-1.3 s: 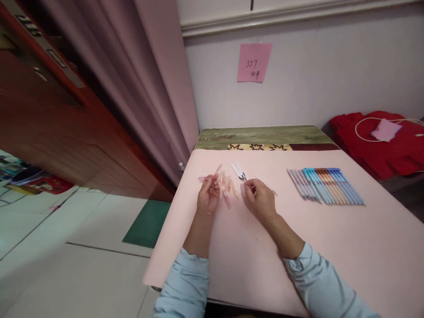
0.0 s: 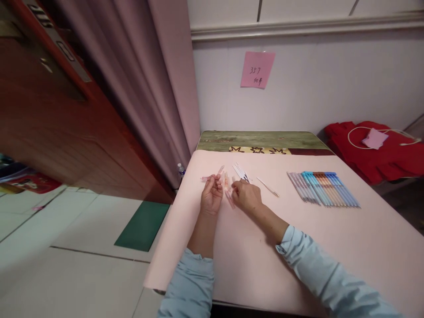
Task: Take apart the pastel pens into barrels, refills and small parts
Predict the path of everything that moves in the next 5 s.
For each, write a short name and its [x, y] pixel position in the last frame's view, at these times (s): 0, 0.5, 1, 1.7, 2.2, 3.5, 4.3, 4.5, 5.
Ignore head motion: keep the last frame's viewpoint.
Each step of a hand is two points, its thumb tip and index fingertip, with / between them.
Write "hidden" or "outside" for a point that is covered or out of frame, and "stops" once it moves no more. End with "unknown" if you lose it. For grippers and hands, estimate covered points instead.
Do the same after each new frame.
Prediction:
right hand: [236, 191]/[233, 187] [230, 189]/[232, 191] [260, 177]/[258, 178] [257, 179]/[257, 181] [250, 197]/[249, 197] [250, 175]/[251, 178] [263, 169]/[262, 170] [258, 170]/[259, 171] [252, 173]/[254, 174]

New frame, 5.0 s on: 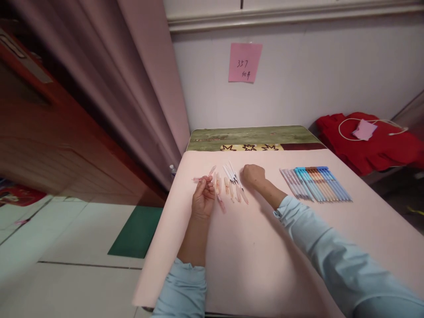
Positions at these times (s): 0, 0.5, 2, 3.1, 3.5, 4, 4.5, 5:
pink pen barrel: [201, 179] [201, 180] [204, 180] [218, 185] [219, 185] [229, 188] stops
pink pen grip with white refill: [259, 187] [259, 187] [261, 187] [253, 195] stops
left hand: [206, 180]/[206, 178] [205, 180]/[206, 178] [210, 180]/[210, 178] [227, 186]/[227, 186] [230, 188]/[229, 188] [240, 192]/[239, 190] stops
right hand: [245, 172]/[246, 173] [259, 170]/[258, 173] [264, 187]/[265, 187] [258, 200]/[255, 197] [261, 198]/[258, 194] [257, 198]/[259, 196] [256, 198]/[255, 202] [254, 198]/[254, 202]

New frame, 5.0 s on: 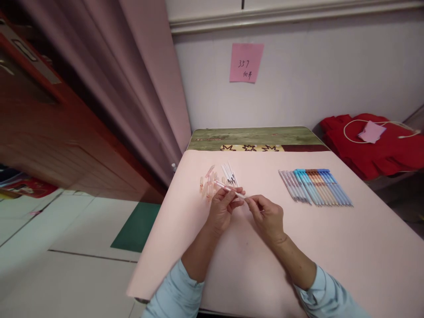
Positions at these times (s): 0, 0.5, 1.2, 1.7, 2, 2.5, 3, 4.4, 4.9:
pink pen barrel: [224, 185] [222, 185] [222, 186] [223, 186] [223, 184] [223, 183] [224, 181] [282, 180] [277, 179]
left hand: [234, 191]/[235, 191] [232, 190]/[233, 191] [233, 191]/[234, 192] [232, 191]/[233, 191] [234, 191]/[234, 192] [234, 191]/[236, 192] [235, 191]/[236, 192] [212, 207]/[210, 203] unknown
right hand: [248, 199]/[248, 203] [243, 202]/[247, 197] [246, 200]/[244, 204] [244, 201]/[245, 205] [242, 202]/[244, 200] [244, 197]/[241, 209] [242, 201]/[240, 206] [291, 192]/[290, 194] [289, 194]/[285, 189]

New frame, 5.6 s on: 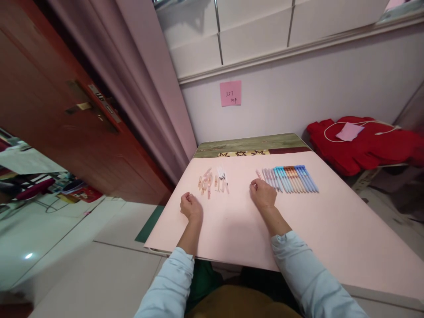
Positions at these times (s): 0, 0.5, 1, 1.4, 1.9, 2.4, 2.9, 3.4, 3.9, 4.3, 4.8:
translucent pink pen grip: [228, 189] [228, 189] [228, 189] [225, 190] [227, 189] [230, 181] [224, 179] [210, 178] [226, 178] [229, 179] [230, 180]
white pen refill: hidden hidden [226, 179] [226, 179] [226, 179] [226, 179] [227, 178] [228, 176] [249, 168] [242, 168] [240, 168]
left hand: [190, 196]/[190, 194] [193, 197]/[192, 193] [196, 180]/[198, 177] [191, 180]/[193, 177] [209, 172]/[211, 173] [208, 174]/[208, 174] [221, 176]/[222, 179] [209, 174]/[209, 177] [224, 179]/[224, 179] [227, 181]/[228, 180] [227, 181]/[228, 180]
right hand: [254, 185]/[253, 185] [251, 186]/[250, 187] [231, 183]/[231, 187] [225, 189]/[229, 189] [226, 189]/[229, 189] [230, 178]/[231, 183] [225, 180]/[227, 181] [229, 178]/[231, 177] [247, 168]/[249, 171] [241, 167]/[244, 168] [238, 168]/[241, 170]

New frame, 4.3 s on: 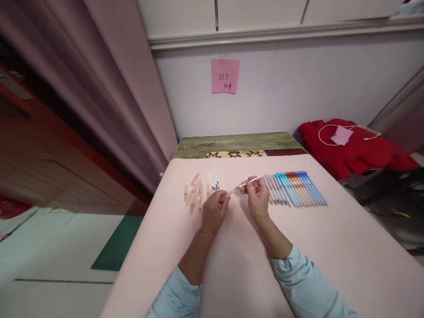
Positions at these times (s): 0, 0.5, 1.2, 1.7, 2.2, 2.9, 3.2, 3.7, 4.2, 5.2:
translucent pink pen grip: [229, 193] [229, 194] [230, 193] [231, 193] [232, 189] [231, 190] [242, 189] [245, 189] [242, 190] [221, 203]
white pen refill: [249, 181] [246, 182] [243, 184] [244, 184] [238, 188] [226, 181] [234, 181] [242, 175] [240, 177] [213, 197]
peach pen barrel: hidden hidden hidden hidden hidden hidden [191, 206] [191, 206] [191, 205] [198, 185]
left hand: [228, 199]/[228, 196] [228, 199]/[229, 196] [228, 199]/[229, 195] [228, 199]/[229, 196] [224, 195]/[221, 194] [203, 189]/[205, 188] unknown
right hand: [248, 181]/[251, 181] [244, 183]/[246, 183] [243, 183]/[241, 186] [241, 184]/[244, 190] [238, 187]/[236, 185] [233, 194]/[233, 191] [244, 193]/[242, 191] [243, 188]/[243, 186] [241, 188]/[242, 186] [221, 207]/[219, 206]

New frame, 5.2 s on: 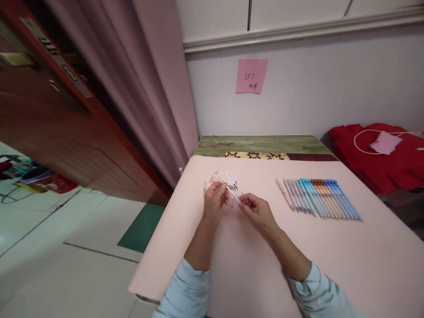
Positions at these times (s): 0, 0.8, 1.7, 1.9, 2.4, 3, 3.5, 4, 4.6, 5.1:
translucent pink pen grip: [239, 201] [243, 193] [242, 193] [241, 193] [241, 196] [241, 196] [239, 197] [240, 196] [239, 198] [237, 200]
peach pen barrel: [219, 180] [222, 182] [222, 183] [223, 183] [224, 183] [225, 182] [224, 180] [225, 182] [227, 183] [229, 183]
left hand: [227, 185]/[226, 187] [233, 187]/[230, 188] [232, 188]/[230, 189] [233, 188]/[231, 189] [233, 188]/[231, 189] [234, 187]/[236, 190] [234, 187]/[232, 191] [235, 188]/[238, 190] [235, 188]/[238, 192] [237, 190]/[231, 195]
right hand: [241, 205]/[238, 203] [248, 195]/[248, 196] [246, 195]/[246, 200] [245, 196]/[245, 199] [242, 199]/[245, 198] [246, 197]/[243, 204] [241, 200]/[243, 203] [246, 197]/[241, 206] [241, 200]/[240, 205] [237, 203]/[239, 200]

